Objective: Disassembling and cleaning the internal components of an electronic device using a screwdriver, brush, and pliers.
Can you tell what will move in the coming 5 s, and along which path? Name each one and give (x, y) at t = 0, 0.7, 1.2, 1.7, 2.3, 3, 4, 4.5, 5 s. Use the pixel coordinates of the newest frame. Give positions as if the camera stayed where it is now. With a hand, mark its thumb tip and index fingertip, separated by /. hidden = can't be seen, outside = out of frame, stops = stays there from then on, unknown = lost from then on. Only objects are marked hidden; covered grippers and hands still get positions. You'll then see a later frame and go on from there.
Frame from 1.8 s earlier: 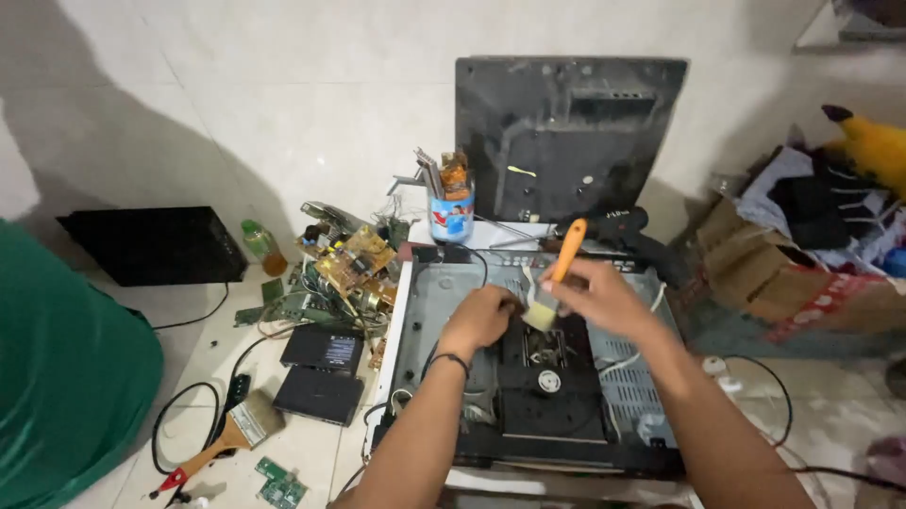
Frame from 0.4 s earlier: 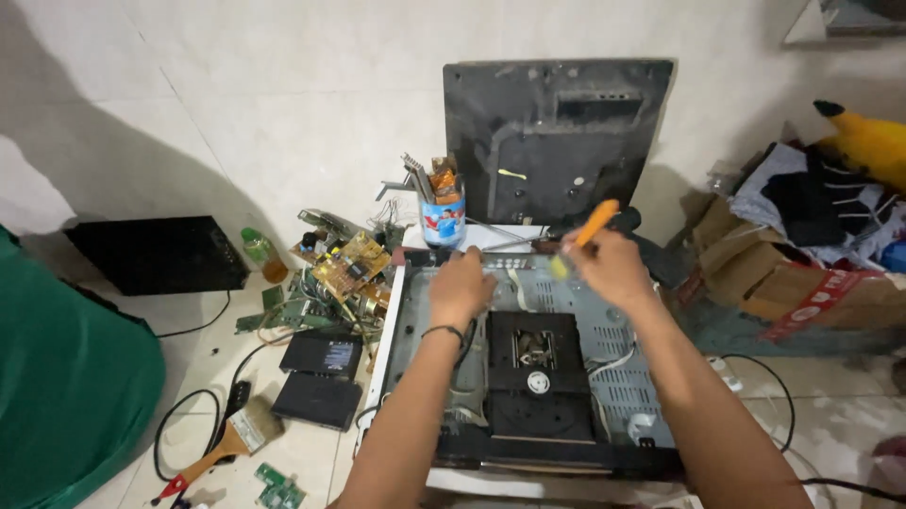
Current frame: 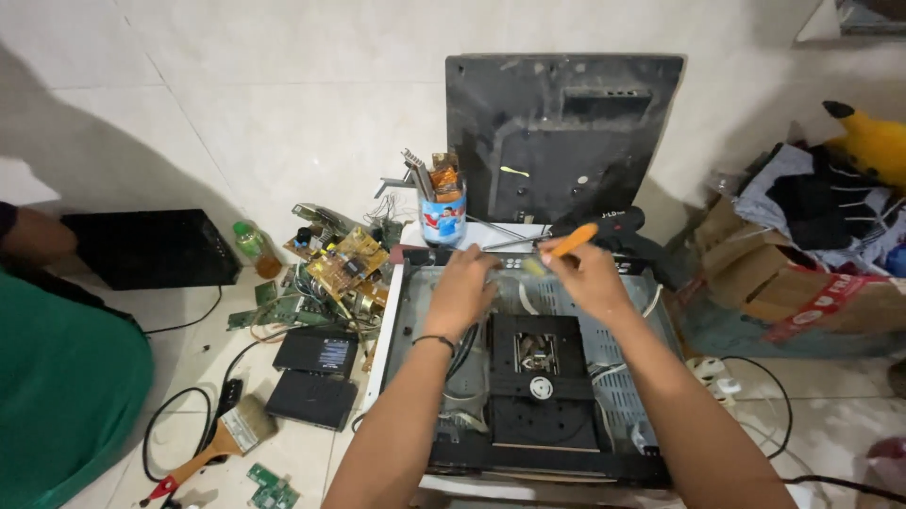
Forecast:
orange-handled paintbrush: (561, 247) (601, 239) (611, 250) (587, 249) (589, 254) (569, 244) (574, 245) (572, 247) (572, 252)
left hand: (492, 285)/(499, 266) (510, 292)/(518, 282) (498, 288)/(519, 276) (491, 281)/(516, 271) (493, 278)/(509, 276) (513, 285)/(506, 241) (518, 296)/(517, 250) stops
right hand: (548, 262)/(543, 253) (620, 261)/(621, 250) (596, 253)/(602, 252) (566, 253)/(560, 246) (572, 254)/(579, 253) (558, 240)/(551, 232) (563, 240)/(556, 236) (559, 242)/(551, 242) (557, 246)/(556, 248)

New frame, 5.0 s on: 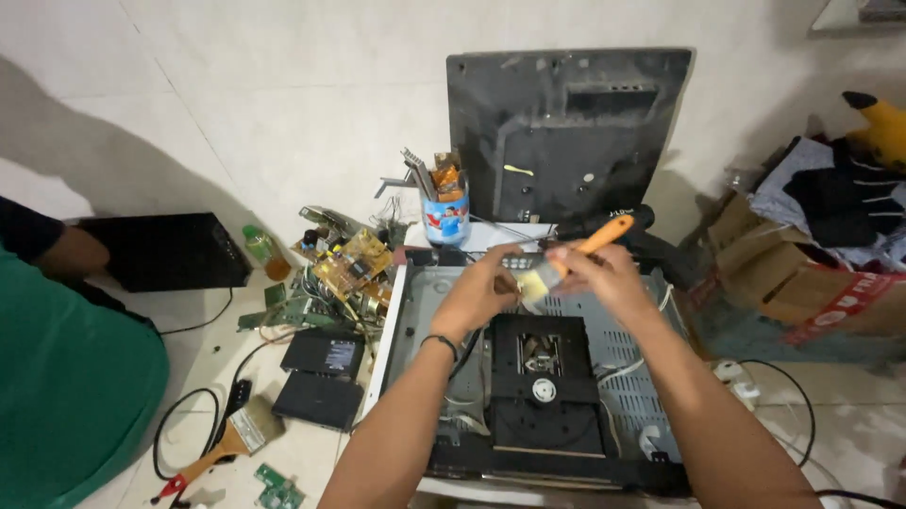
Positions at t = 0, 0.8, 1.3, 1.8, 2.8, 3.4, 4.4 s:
orange-handled paintbrush: (573, 257) (577, 266) (575, 265) (567, 254) (529, 307) (564, 259) (565, 263)
left hand: (514, 300)/(519, 251) (513, 302)/(517, 248) (512, 296)/(516, 247) (499, 282)/(513, 266) (504, 283)/(506, 272) (501, 308)/(500, 293) (503, 343)/(503, 327)
right hand: (558, 252)/(558, 253) (566, 256)/(563, 264) (563, 247)/(562, 252) (551, 253)/(546, 249) (515, 310)/(513, 319) (547, 266)/(540, 259) (549, 260)/(547, 256)

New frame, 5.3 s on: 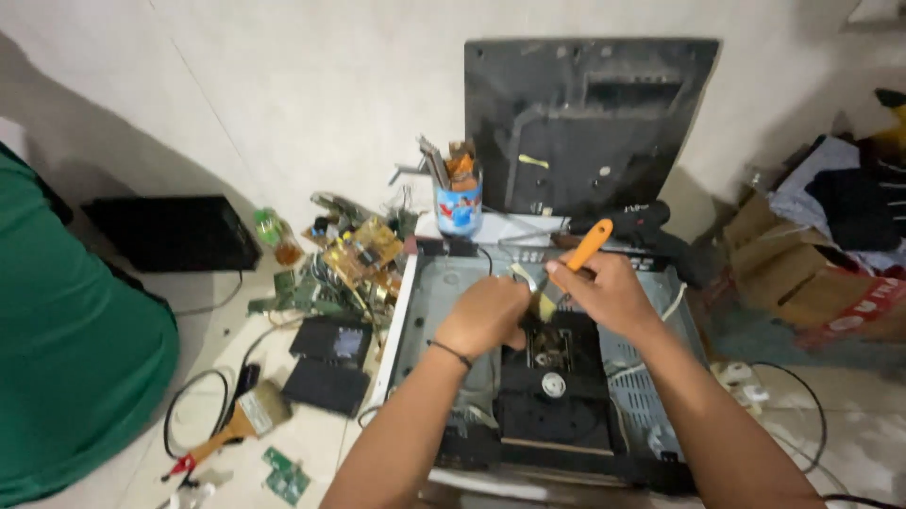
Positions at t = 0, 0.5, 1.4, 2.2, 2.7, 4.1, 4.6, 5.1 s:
orange-handled paintbrush: (573, 264) (571, 269) (567, 269) (554, 287) (565, 278) (597, 261) (599, 251) (578, 254)
black power cord: (486, 259) (486, 259) (486, 259) (486, 259) (486, 259) (486, 259) (476, 348) (477, 352)
left hand: (513, 349)/(507, 318) (512, 329)/(503, 311) (529, 336)/(511, 311) (512, 305)/(516, 294) (514, 301)/(518, 294) (520, 301)/(525, 292) (496, 283)/(486, 242) (487, 256)/(497, 244)
right hand: (556, 269)/(557, 273) (556, 271)/(556, 267) (557, 281)/(574, 293) (536, 294)/(537, 305) (546, 286)/(542, 289) (573, 264)/(568, 274) (578, 248)/(573, 248) (564, 261)/(558, 249)

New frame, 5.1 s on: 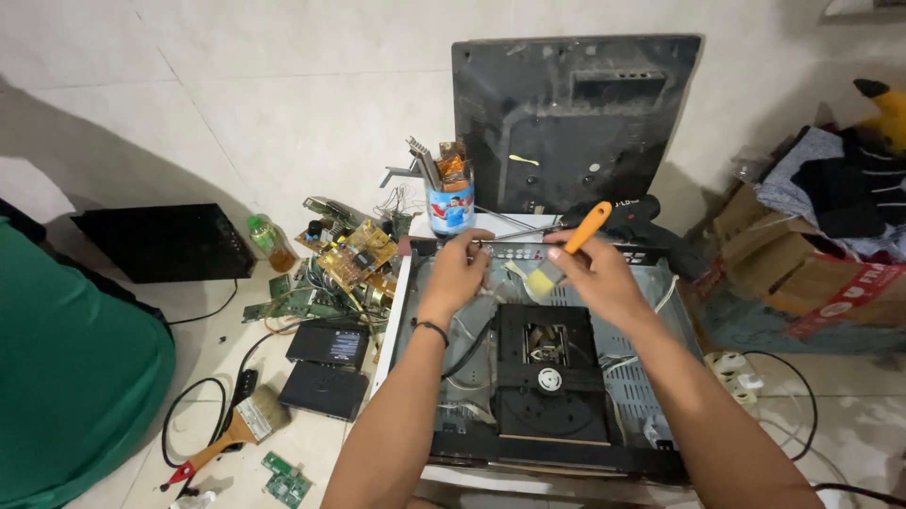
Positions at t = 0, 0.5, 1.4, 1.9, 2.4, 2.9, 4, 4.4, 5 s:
orange-handled paintbrush: (569, 247) (541, 266) (559, 249) (572, 238) (559, 250) (572, 242) (570, 235) (545, 260) (570, 247)
left hand: (480, 252)/(490, 241) (479, 243)/(489, 225) (473, 283)/(480, 285) (491, 279)/(493, 277) (511, 302)/(514, 268) (516, 301)/(517, 285) (519, 292)/(515, 289) (528, 306)/(523, 281) (518, 298)/(512, 283)
right hand: (555, 254)/(549, 244) (517, 263)/(511, 249) (546, 254)/(539, 247) (558, 243)/(549, 234) (553, 251)/(547, 242) (562, 238)/(559, 232) (559, 240)/(562, 235) (528, 272)/(531, 276) (557, 252)/(559, 250)

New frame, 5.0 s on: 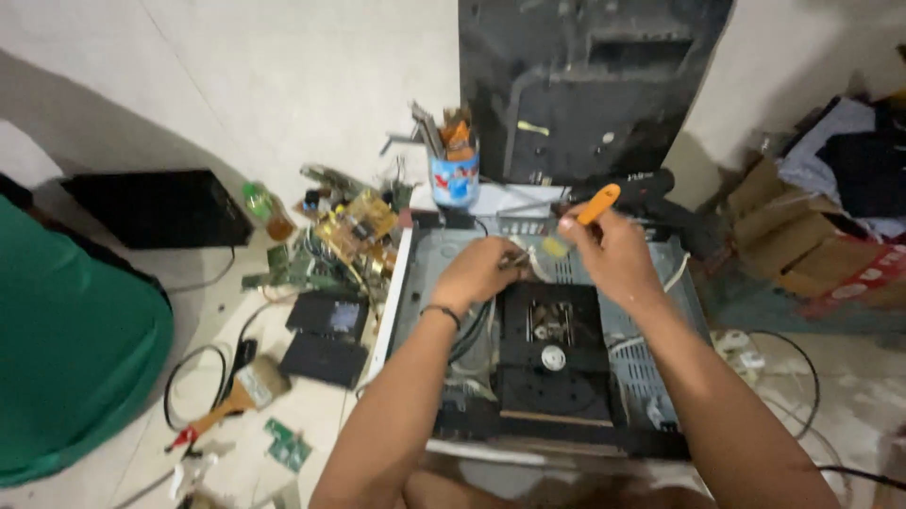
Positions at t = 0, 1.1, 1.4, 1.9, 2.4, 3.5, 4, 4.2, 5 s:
orange-handled paintbrush: (582, 218) (608, 232) (602, 243) (594, 239) (574, 293) (562, 342) (598, 260) (596, 288) (641, 220)
left hand: (524, 271)/(518, 255) (504, 265)/(502, 244) (490, 268)/(500, 243) (530, 314)/(524, 286) (519, 296)/(524, 284) (518, 298)/(521, 285) (519, 300)/(523, 291) (521, 291)/(526, 281) (547, 312)/(533, 289)
right hand: (567, 224)/(570, 222) (628, 252)/(628, 245) (589, 241)/(592, 241) (585, 240)/(582, 242) (564, 306)/(559, 308) (568, 355)/(567, 364) (586, 267)/(580, 275) (583, 287)/(581, 292) (643, 198)/(631, 216)

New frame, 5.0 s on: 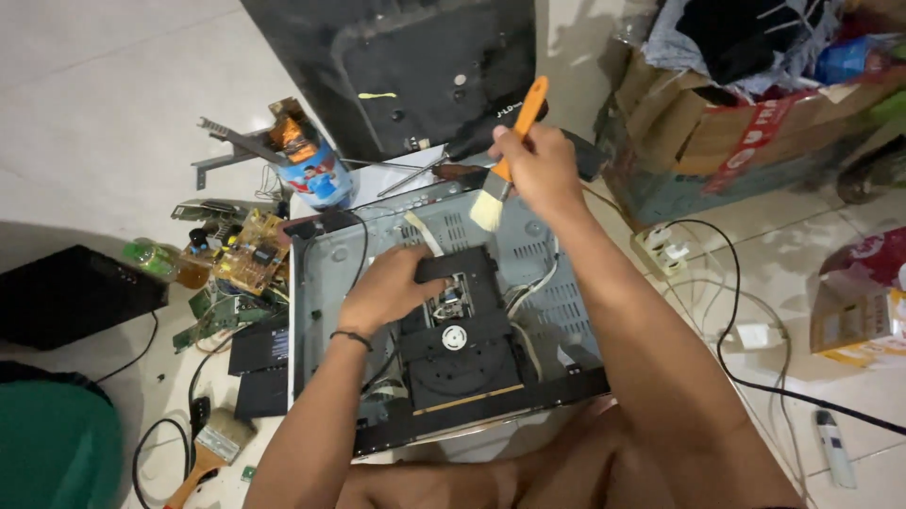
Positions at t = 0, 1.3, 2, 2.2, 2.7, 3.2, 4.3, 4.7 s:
orange-handled paintbrush: (510, 156) (483, 221) (462, 230) (462, 230) (462, 230) (462, 230) (462, 230) (439, 241)
black disc drive mechanism: (456, 332) (486, 318) (481, 322) (468, 324) (460, 335) stops
left hand: (444, 283)/(430, 262) (391, 262)/(391, 264) (361, 246)/(370, 259) (368, 253)/(379, 264) (355, 257)/(367, 261) (432, 296)/(422, 271) (433, 294)/(424, 264) (418, 260)/(408, 242)
right hand: (500, 134)/(497, 156) (470, 229)/(475, 215) (435, 267)/(436, 263) (420, 274)/(429, 259) (412, 244)/(429, 246) (518, 182)/(526, 182) (484, 235)/(488, 223) (442, 246)/(438, 243)

